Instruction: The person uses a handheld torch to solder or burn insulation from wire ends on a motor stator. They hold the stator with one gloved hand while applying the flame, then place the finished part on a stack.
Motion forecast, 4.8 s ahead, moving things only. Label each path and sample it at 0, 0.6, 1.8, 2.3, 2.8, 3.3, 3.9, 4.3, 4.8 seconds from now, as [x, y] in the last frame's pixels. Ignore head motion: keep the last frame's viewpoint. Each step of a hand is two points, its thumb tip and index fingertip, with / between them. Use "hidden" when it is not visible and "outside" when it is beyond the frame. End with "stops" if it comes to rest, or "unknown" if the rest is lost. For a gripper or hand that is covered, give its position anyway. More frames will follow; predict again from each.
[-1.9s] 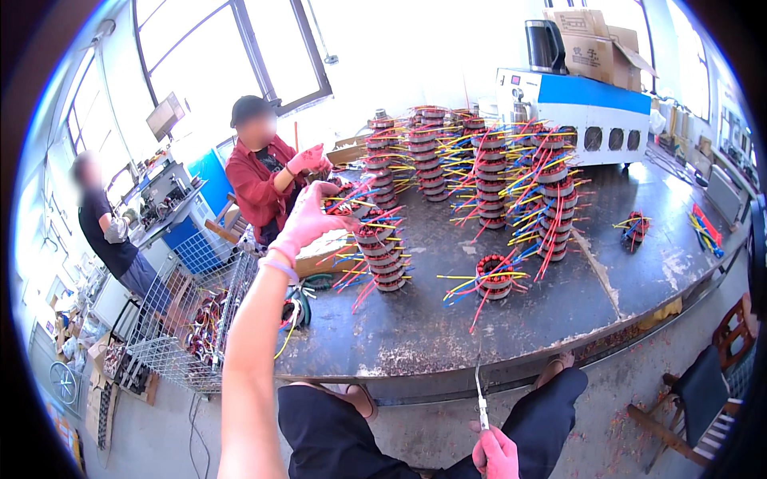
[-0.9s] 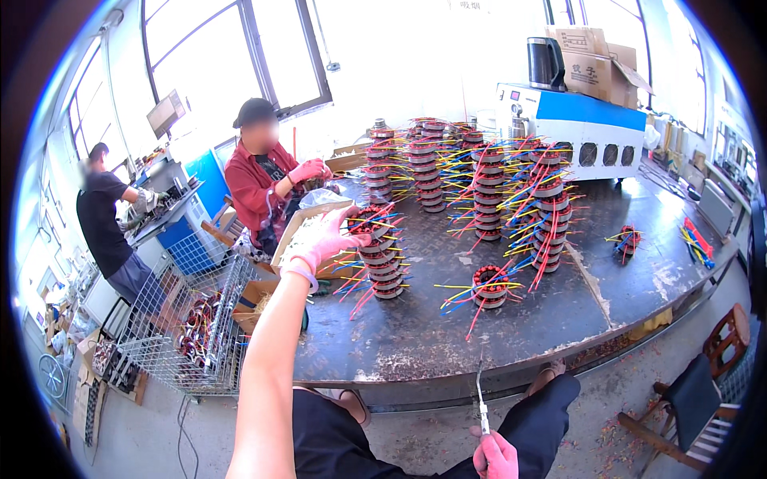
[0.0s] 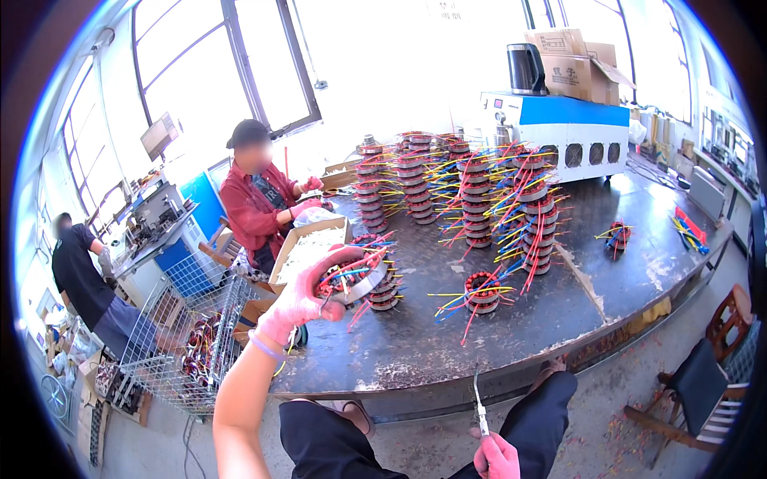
handheld torch with thin metal nozzle: [482, 416] [482, 418] [488, 411] [486, 408] [488, 410] [501, 411] [514, 413] [457, 428] [435, 435]
red-wound stator with colored leads: [351, 277] [357, 303] [356, 235] [364, 238] stops
red-wound stator with colored leads: [482, 287] [482, 287] [482, 287] [482, 287] [482, 287] [482, 287] [479, 288] [384, 358] [378, 365]
left hand: [344, 322]/[361, 250] [347, 356]/[366, 273] [357, 251]/[352, 215] [370, 256]/[360, 219] [352, 254]/[349, 221] [381, 282]/[376, 257] [488, 308]/[474, 264] [391, 384]/[390, 334] [380, 391]/[380, 343]
right hand: [487, 435]/[480, 453] [487, 438]/[480, 457] [490, 430]/[484, 449] [491, 427]/[484, 446] [492, 430]/[483, 447] [504, 433]/[493, 444] [513, 434]/[499, 430] [463, 449]/[451, 447] [440, 455]/[431, 453]

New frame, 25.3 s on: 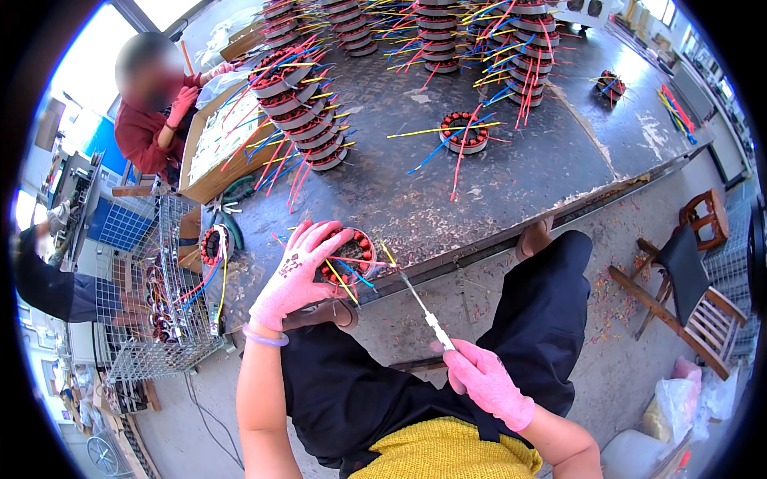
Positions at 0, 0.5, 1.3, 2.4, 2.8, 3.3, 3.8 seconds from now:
handheld torch with thin metal nozzle: [433, 323] [432, 324] [433, 324] [431, 323] [431, 323] [437, 323] [491, 311]
right hand: [448, 356]/[434, 351] [447, 356]/[432, 352] [447, 357]/[432, 352] [446, 357]/[434, 357] [446, 355]/[432, 354] [451, 356]/[435, 349] [501, 346]/[480, 339]

